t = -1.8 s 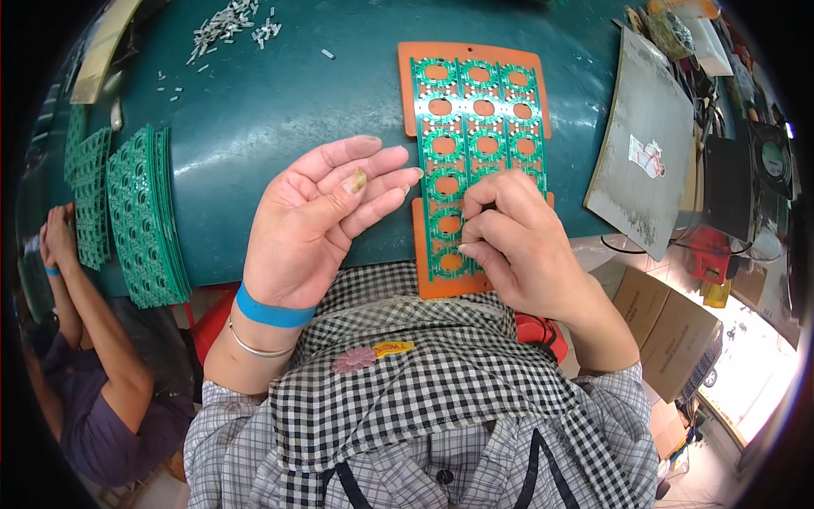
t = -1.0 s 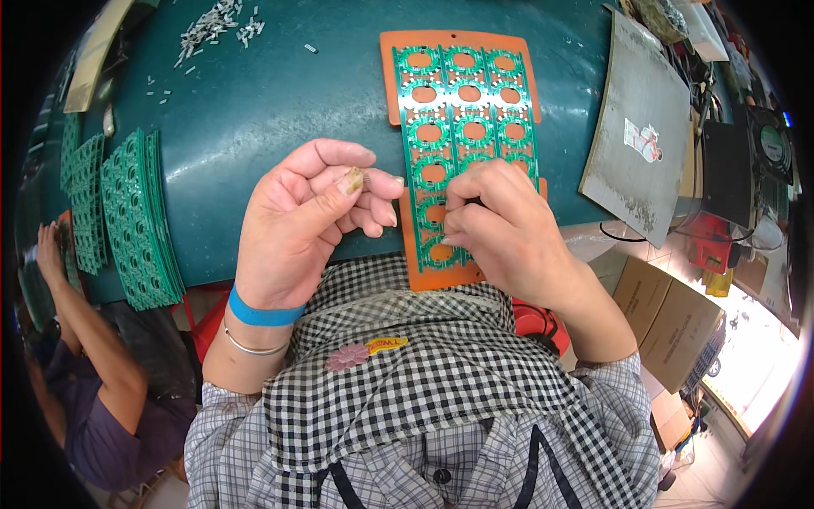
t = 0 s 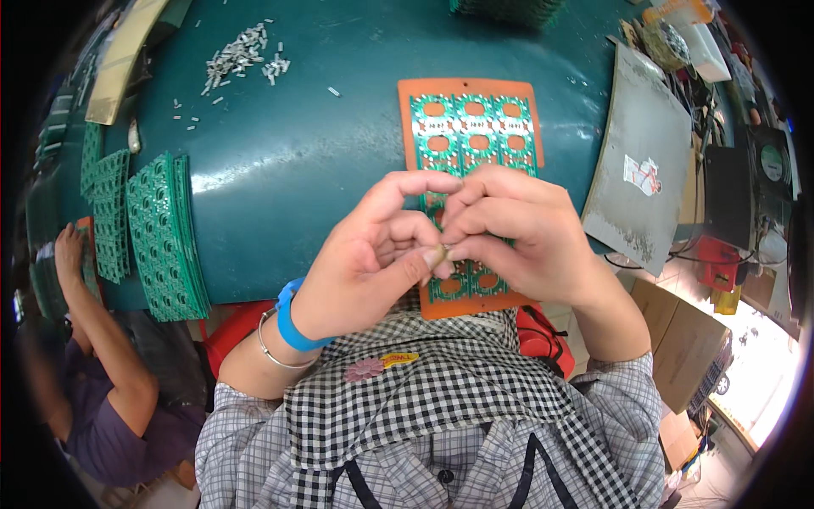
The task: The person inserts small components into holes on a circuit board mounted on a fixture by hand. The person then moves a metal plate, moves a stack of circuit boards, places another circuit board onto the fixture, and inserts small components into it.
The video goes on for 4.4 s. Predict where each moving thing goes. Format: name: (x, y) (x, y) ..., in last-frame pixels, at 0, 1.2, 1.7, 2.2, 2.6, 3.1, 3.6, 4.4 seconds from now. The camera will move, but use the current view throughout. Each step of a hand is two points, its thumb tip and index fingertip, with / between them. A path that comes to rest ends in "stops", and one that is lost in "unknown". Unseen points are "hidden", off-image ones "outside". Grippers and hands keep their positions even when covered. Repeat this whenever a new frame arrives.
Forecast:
small grey component: (444, 247) (473, 98) (471, 97) (472, 97) (465, 99) hidden hidden hidden
small grey component: hidden hidden (424, 156) (424, 157) (426, 157) (441, 165) (483, 131) (477, 125)
left hand: (437, 250)/(446, 173) (351, 109)/(359, 119) (414, 152)/(424, 143) (413, 157)/(426, 144) (417, 157)/(429, 142) (435, 165)/(438, 134) (397, 148)/(412, 124) (278, 64)/(269, 55)
right hand: (455, 245)/(460, 236) (487, 92)/(496, 88) (483, 93)/(487, 87) (484, 94)/(488, 88) (481, 92)/(488, 87) (456, 170)/(452, 149) (496, 125)/(502, 116) (488, 121)/(494, 115)

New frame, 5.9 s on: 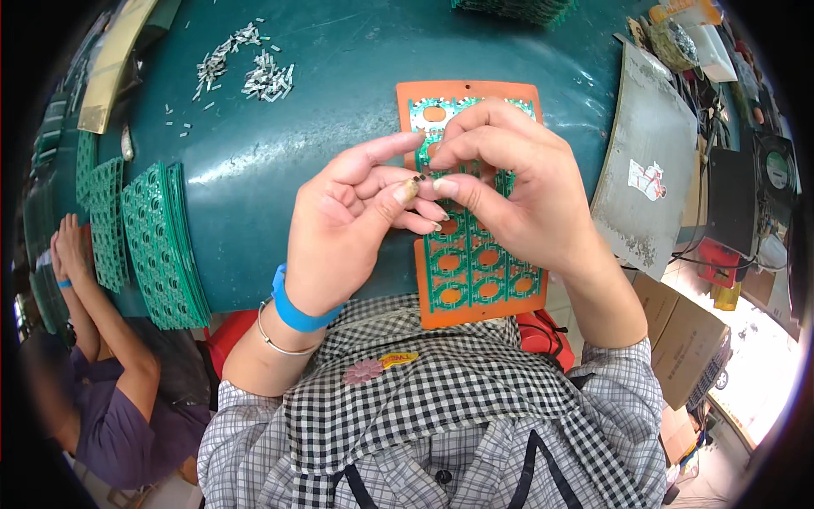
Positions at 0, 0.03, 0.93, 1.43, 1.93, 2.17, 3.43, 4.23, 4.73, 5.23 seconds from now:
small grey component: (421, 178) (422, 179) (489, 165) (490, 167) hidden hidden hidden hidden hidden hidden
small grey component: hidden hidden (438, 207) (437, 210) (438, 210) (439, 211) (484, 201) hidden hidden hidden
small grey component: hidden hidden hidden hidden hidden hidden hidden (450, 221) (505, 212) (506, 224)
left hand: (410, 180)/(417, 135) (415, 182)/(417, 132) (430, 209)/(445, 201) (428, 211)/(443, 202) (433, 215)/(449, 199) (434, 215)/(442, 181) (429, 225)/(443, 212) (432, 226)/(441, 202) (301, 82)/(277, 64) (289, 94)/(279, 92)
right hand: (447, 181)/(446, 162) (446, 184)/(445, 165) (504, 166)/(513, 162) (501, 165)/(511, 161) (494, 169)/(493, 152) (490, 183)/(496, 163) (498, 200)/(499, 187) (471, 250)/(470, 236) (517, 208)/(525, 205) (520, 223)/(527, 219)

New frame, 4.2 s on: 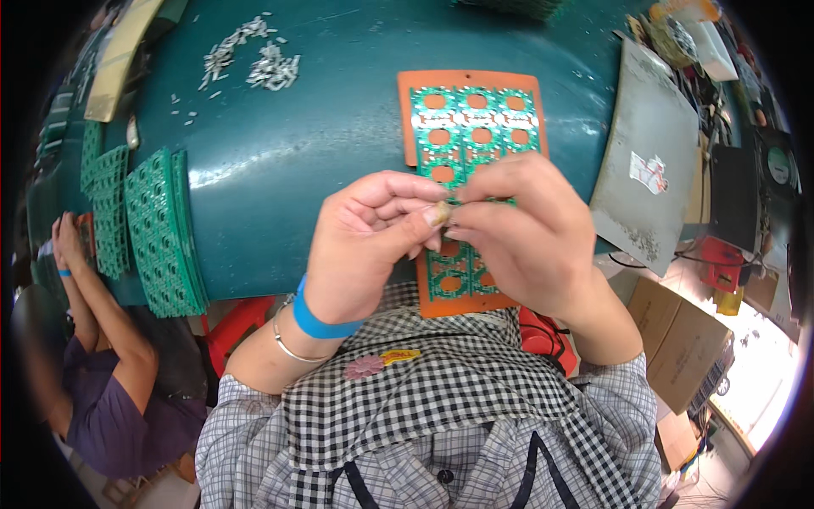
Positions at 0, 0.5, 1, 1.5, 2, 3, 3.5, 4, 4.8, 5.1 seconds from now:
small grey component: (450, 207) (506, 202) (507, 215) (493, 229) (490, 229) hidden hidden hidden hidden hidden
small grey component: hidden hidden hidden hidden hidden (497, 238) (496, 265) (491, 262) hidden hidden
small grey component: hidden hidden hidden hidden hidden hidden hidden hidden (415, 191) (453, 216)
left hand: (432, 213)/(441, 190) (306, 74)/(282, 56) (294, 86)/(284, 85) (341, 140)/(347, 127) (381, 183)/(387, 171) (357, 156)/(359, 138) (289, 86)/(283, 84) (286, 89)/(295, 74) (403, 199)/(409, 172) (438, 213)/(442, 184)
right hand: (472, 237)/(470, 221) (518, 198)/(526, 194) (521, 214)/(528, 210) (509, 229)/(517, 224) (503, 228)/(512, 225) (511, 237)/(522, 231) (512, 263)/(520, 262) (504, 261)/(515, 259) (489, 249)/(505, 226) (466, 219)/(476, 214)

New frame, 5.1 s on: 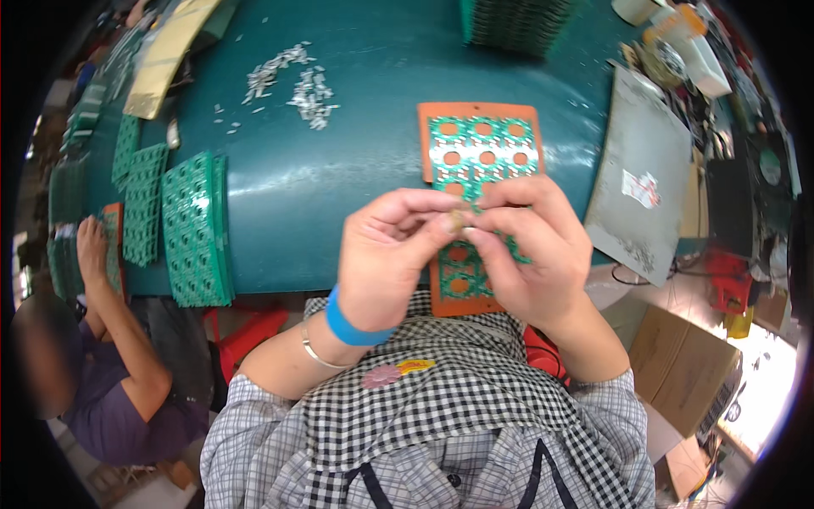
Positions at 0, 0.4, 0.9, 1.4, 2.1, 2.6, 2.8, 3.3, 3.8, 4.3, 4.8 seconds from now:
small grey component: (467, 223) (531, 158) (528, 136) (522, 132) (523, 131) hidden hidden hidden hidden hidden hidden
small grey component: hidden hidden hidden (352, 133) (486, 192) (485, 191) (481, 189) (489, 194) (529, 163) (526, 161) (523, 158)
left hand: (454, 220)/(457, 196) (319, 138)/(297, 133) (321, 132)/(313, 131) (345, 135)/(345, 135) (479, 190)/(476, 188) (477, 190)/(478, 186) (470, 187)/(472, 182) (481, 200)/(484, 194) stops
right hand: (478, 226)/(486, 219) (543, 155)/(545, 146) (541, 134)/(544, 130) (536, 130)/(540, 125) (536, 129)/(538, 123) (532, 136)/(536, 129) (533, 144)/(536, 132) (501, 205)/(507, 189) (542, 161)/(546, 154) (538, 162)/(541, 153) (536, 161)/(535, 151)

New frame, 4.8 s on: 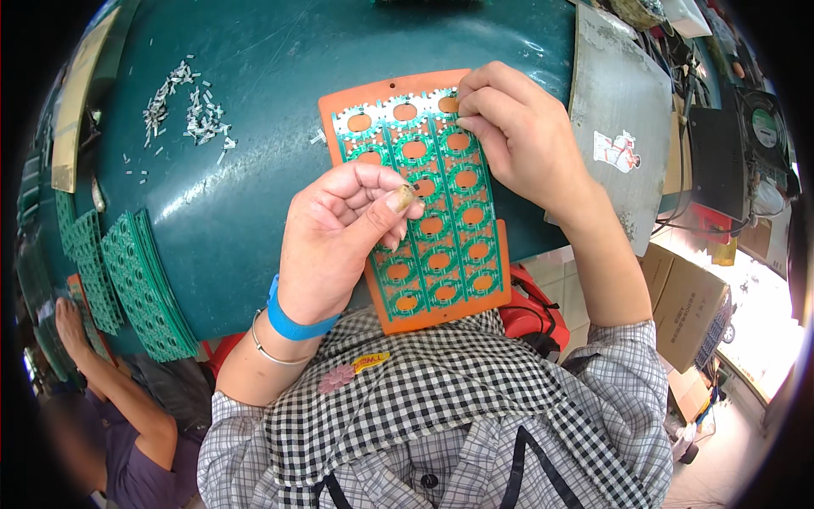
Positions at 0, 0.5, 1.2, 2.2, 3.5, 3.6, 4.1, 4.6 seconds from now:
small grey component: hidden (413, 183) (416, 181) (472, 160) (463, 150) (460, 152) hidden hidden
small grey component: hidden hidden hidden hidden hidden (388, 194) (387, 207) (467, 169)
left hand: (400, 191)/(402, 182) (400, 189)/(404, 178) (402, 187)/(408, 178) (379, 205)/(384, 199) unknown
right hand: (474, 121)/(469, 110) (474, 122)/(470, 111) (470, 126)/(469, 113) (484, 160)/(487, 153) (473, 150)/(476, 142) (473, 151)/(475, 141) (435, 196)/(434, 172) (481, 162)/(482, 157)

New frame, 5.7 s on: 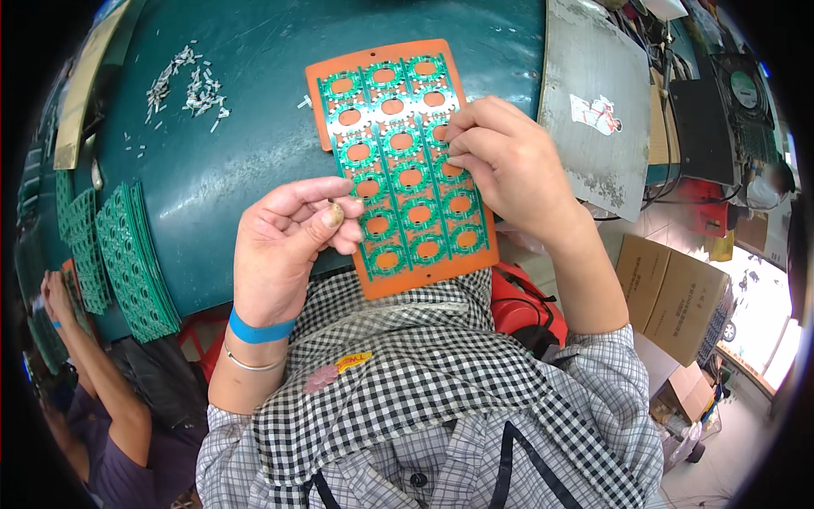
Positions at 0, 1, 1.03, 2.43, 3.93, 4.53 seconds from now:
small grey component: (332, 201) (385, 207) (387, 207) (466, 192) hidden hidden
small grey component: hidden hidden hidden hidden (413, 232) (482, 214)
left hand: (332, 201)/(345, 181) (372, 206)/(384, 197) (374, 207)/(386, 197) (371, 219)/(378, 205) (402, 232)/(405, 196) (309, 101)/(308, 86)
right hand: (458, 159)/(456, 146) (399, 208)/(404, 190) (399, 208)/(404, 189) (473, 191)/(482, 182) (422, 238)/(428, 221) (488, 217)/(496, 204)

